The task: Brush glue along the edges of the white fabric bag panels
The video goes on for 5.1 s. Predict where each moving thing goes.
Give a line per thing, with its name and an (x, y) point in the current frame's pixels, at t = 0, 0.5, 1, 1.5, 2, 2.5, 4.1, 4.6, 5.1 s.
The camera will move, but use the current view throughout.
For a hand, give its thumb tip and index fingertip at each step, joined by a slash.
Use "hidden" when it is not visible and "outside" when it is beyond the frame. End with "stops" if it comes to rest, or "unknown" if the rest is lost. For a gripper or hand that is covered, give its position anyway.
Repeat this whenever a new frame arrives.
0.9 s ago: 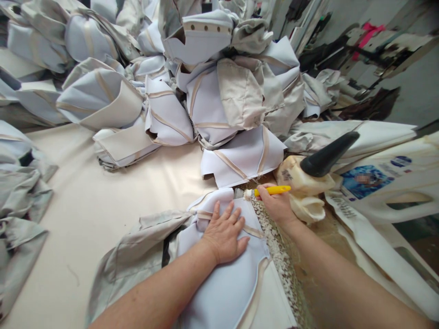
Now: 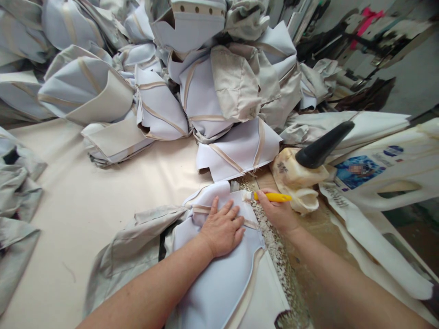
yellow-handled glue brush: (268, 196) (287, 229) (285, 239) (287, 234) (302, 253) (307, 275) (339, 310) (427, 322) (421, 321)
white bag panel with grey lining: (199, 260) (196, 262) (196, 264) (196, 266) (195, 261) (194, 262) (193, 272) (207, 278) (223, 287)
left hand: (245, 231)/(245, 222) (256, 243)/(253, 234) (256, 256)/(253, 247) (255, 256)/(252, 247) (266, 296)/(263, 275) (264, 295)/(261, 277) outside/(257, 322) unknown
right hand: (260, 192)/(258, 196) (273, 223)/(272, 232) (275, 233)/(274, 244) (275, 227)/(273, 237) (287, 246)/(283, 251) (291, 264)/(289, 272) (321, 300)/(313, 306) (404, 303)/(376, 282) (405, 299)/(372, 288)

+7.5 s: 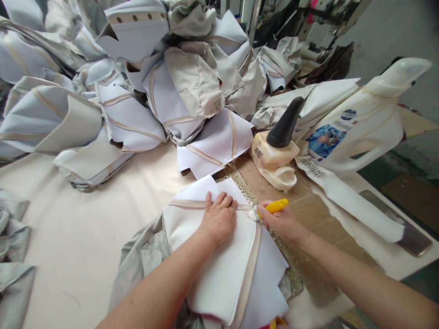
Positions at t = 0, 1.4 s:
yellow-handled glue brush: (270, 208) (302, 235)
left hand: (236, 214)/(239, 205) (261, 252)/(244, 212)
right hand: (258, 208)/(263, 218) (287, 229)/(288, 243)

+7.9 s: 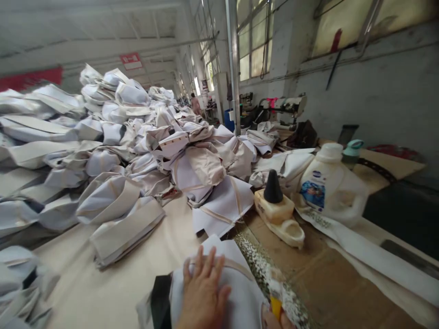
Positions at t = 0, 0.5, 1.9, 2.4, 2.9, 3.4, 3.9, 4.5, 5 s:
yellow-handled glue brush: (298, 279) (343, 243) (333, 240) (330, 252) (300, 241) (263, 252) (256, 245) (268, 269) (280, 282)
white bag panel with grey lining and black trim: (209, 292) (219, 300) (222, 286) (215, 292) (216, 328) outside outside outside outside
left hand: (213, 280)/(211, 254) (239, 307)/(240, 280) (246, 303)/(249, 282) (246, 304)/(249, 283) (250, 308)/(249, 285) (251, 309)/(249, 286) (251, 310)/(249, 286) (252, 309)/(249, 286) (264, 327)/(262, 302)

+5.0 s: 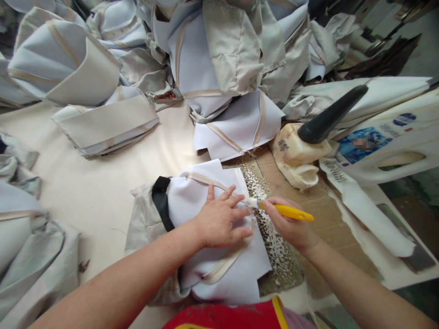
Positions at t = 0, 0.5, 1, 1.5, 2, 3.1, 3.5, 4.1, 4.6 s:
yellow-handled glue brush: (279, 209) (282, 220) (298, 266) (322, 310) (296, 239) (342, 219) (389, 245) (279, 195) (293, 219)
white bag panel with grey lining and black trim: (200, 233) (201, 230) (199, 229) (202, 236) (199, 238) (216, 284) (216, 265) (216, 252) (215, 250)
left hand: (251, 236)/(250, 218) (248, 251)/(250, 237) (247, 251)/(250, 237) (251, 261)/(255, 234) (229, 305)/(242, 278) outside/(209, 294) unknown
right hand: (265, 205)/(264, 214) (267, 215)/(265, 220) (279, 252)/(282, 268) (303, 293)/(300, 302) (281, 231)/(274, 233) (330, 210)/(318, 213) (369, 230)/(352, 230) (270, 191)/(266, 198) (281, 213)/(283, 226)

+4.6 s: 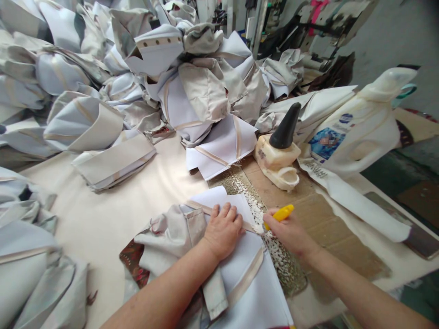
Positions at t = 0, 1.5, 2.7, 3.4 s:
yellow-handled glue brush: (276, 218) (269, 207) (268, 208) (302, 260)
white bag panel with grey lining and black trim: (213, 260) (208, 245) (204, 244) (199, 240)
left hand: (244, 230)/(241, 219) (236, 221)/(242, 212) (256, 248)/(257, 237) (256, 250)/(257, 238)
right hand: (265, 214)/(269, 226) (258, 205)/(262, 215) (258, 206)/(260, 215) (287, 254)/(289, 265)

